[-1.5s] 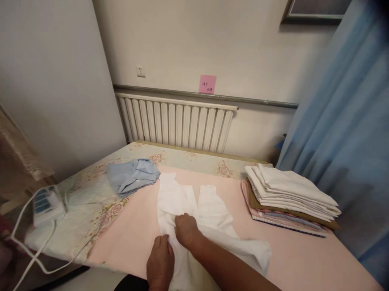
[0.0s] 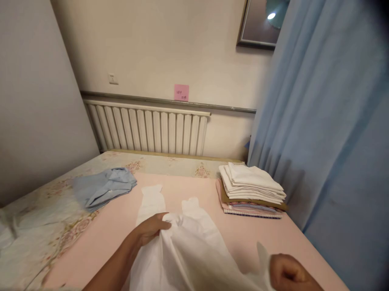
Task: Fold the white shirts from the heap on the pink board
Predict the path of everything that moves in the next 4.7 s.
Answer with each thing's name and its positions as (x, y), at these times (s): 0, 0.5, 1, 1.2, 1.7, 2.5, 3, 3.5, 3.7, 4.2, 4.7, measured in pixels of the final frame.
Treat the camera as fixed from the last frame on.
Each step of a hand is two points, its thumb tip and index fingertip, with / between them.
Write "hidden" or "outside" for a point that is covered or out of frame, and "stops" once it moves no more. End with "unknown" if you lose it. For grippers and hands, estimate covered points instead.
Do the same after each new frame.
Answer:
white shirt: (185, 251) (181, 174) (188, 202) (184, 225) stops

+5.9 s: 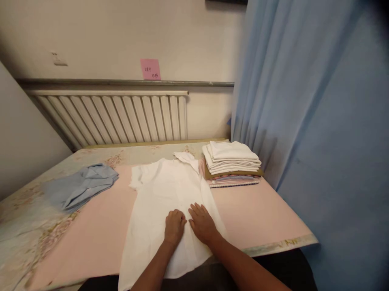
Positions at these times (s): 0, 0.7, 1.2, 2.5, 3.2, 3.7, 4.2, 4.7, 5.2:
white shirt: (170, 210) (170, 210) (170, 210) (170, 210) (170, 210) (173, 214) (173, 223) (172, 206) (172, 206)
left hand: (184, 219)/(184, 220) (179, 217)/(183, 219) (181, 219)/(182, 220) (184, 222)/(185, 218) (148, 245)/(146, 230) (128, 266)/(125, 261) (117, 280)/(118, 267) (159, 217)/(160, 206) (157, 213)/(160, 203)
right hand: (190, 220)/(188, 210) (192, 219)/(189, 210) (192, 219)/(189, 210) (193, 219)/(190, 210) (195, 224)/(190, 214) (228, 226)/(227, 220) (229, 241)/(222, 230) (184, 201)/(181, 193) (176, 185)/(174, 181)

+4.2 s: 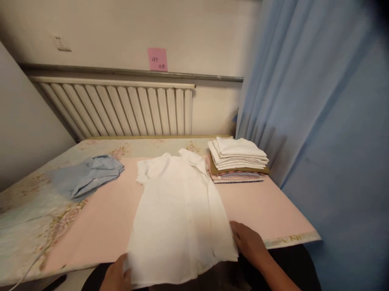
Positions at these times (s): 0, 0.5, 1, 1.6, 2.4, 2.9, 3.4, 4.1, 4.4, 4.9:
white shirt: (179, 214) (177, 198) (177, 198) (176, 191) (179, 192) (178, 193) (178, 195) (183, 200) stops
left hand: (127, 264)/(128, 253) (166, 208)/(167, 198) (164, 205)/(166, 195) (158, 202)/(161, 191) unknown
right hand: (236, 233)/(228, 222) (190, 194)/(187, 186) (181, 178)/(179, 174) (144, 165)/(145, 162) (181, 190)/(182, 193) unknown

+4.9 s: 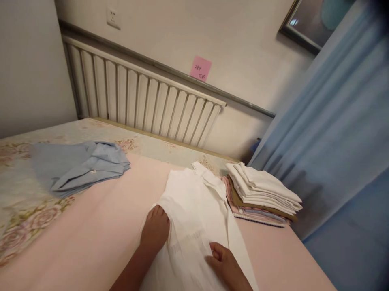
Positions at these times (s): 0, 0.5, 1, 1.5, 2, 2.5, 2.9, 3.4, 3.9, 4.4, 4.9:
white shirt: (194, 229) (196, 229) (196, 229) (196, 232) (200, 242) (225, 248) (216, 239) (221, 243) (209, 224) (197, 210) (197, 210)
left hand: (166, 217)/(169, 213) (166, 218)/(169, 213) (166, 218)/(169, 213) (165, 221)/(168, 213) (132, 282)/(131, 257) outside/(174, 283) unknown
right hand: (208, 259)/(207, 259) (206, 269)/(206, 271) (206, 270)/(207, 270) (210, 277)/(208, 274) (217, 265)/(220, 269) (259, 189)/(253, 192) (268, 197)/(263, 199) (243, 220)/(236, 215) (198, 214)/(194, 213) (180, 176)/(181, 176) (186, 171)/(188, 169)

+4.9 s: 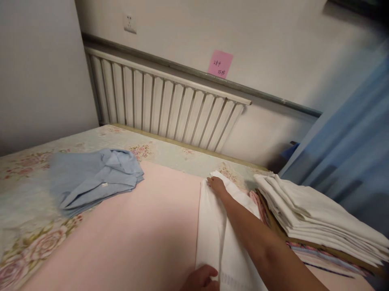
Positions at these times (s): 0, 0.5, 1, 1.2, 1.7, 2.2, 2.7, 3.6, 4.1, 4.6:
white shirt: (223, 239) (225, 243) (230, 246) (231, 247) (227, 253) (207, 244) (213, 256) (216, 275) outside (225, 284)
left hand: (219, 287)/(218, 279) (219, 290)/(221, 281) (186, 253)/(189, 250) (192, 259)/(194, 255) outside/(199, 282) (170, 261)/(169, 240) (172, 268)/(173, 249) outside outside outside

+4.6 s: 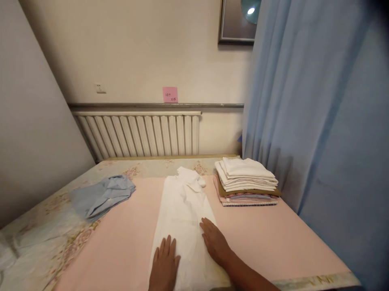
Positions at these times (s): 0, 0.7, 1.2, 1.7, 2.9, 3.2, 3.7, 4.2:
white shirt: (185, 226) (186, 215) (187, 215) (186, 214) (185, 218) stops
left hand: (175, 254)/(174, 238) (174, 193)/(174, 195) (184, 185)/(182, 187) (181, 188)/(180, 184) (191, 214)/(194, 213) (187, 203)/(185, 196) (189, 209)/(186, 201) (182, 231)/(181, 218)
right hand: (205, 234)/(200, 224) (197, 234)/(191, 223) (196, 234)/(191, 221) (199, 234)/(193, 222) (205, 228)/(199, 219) stops

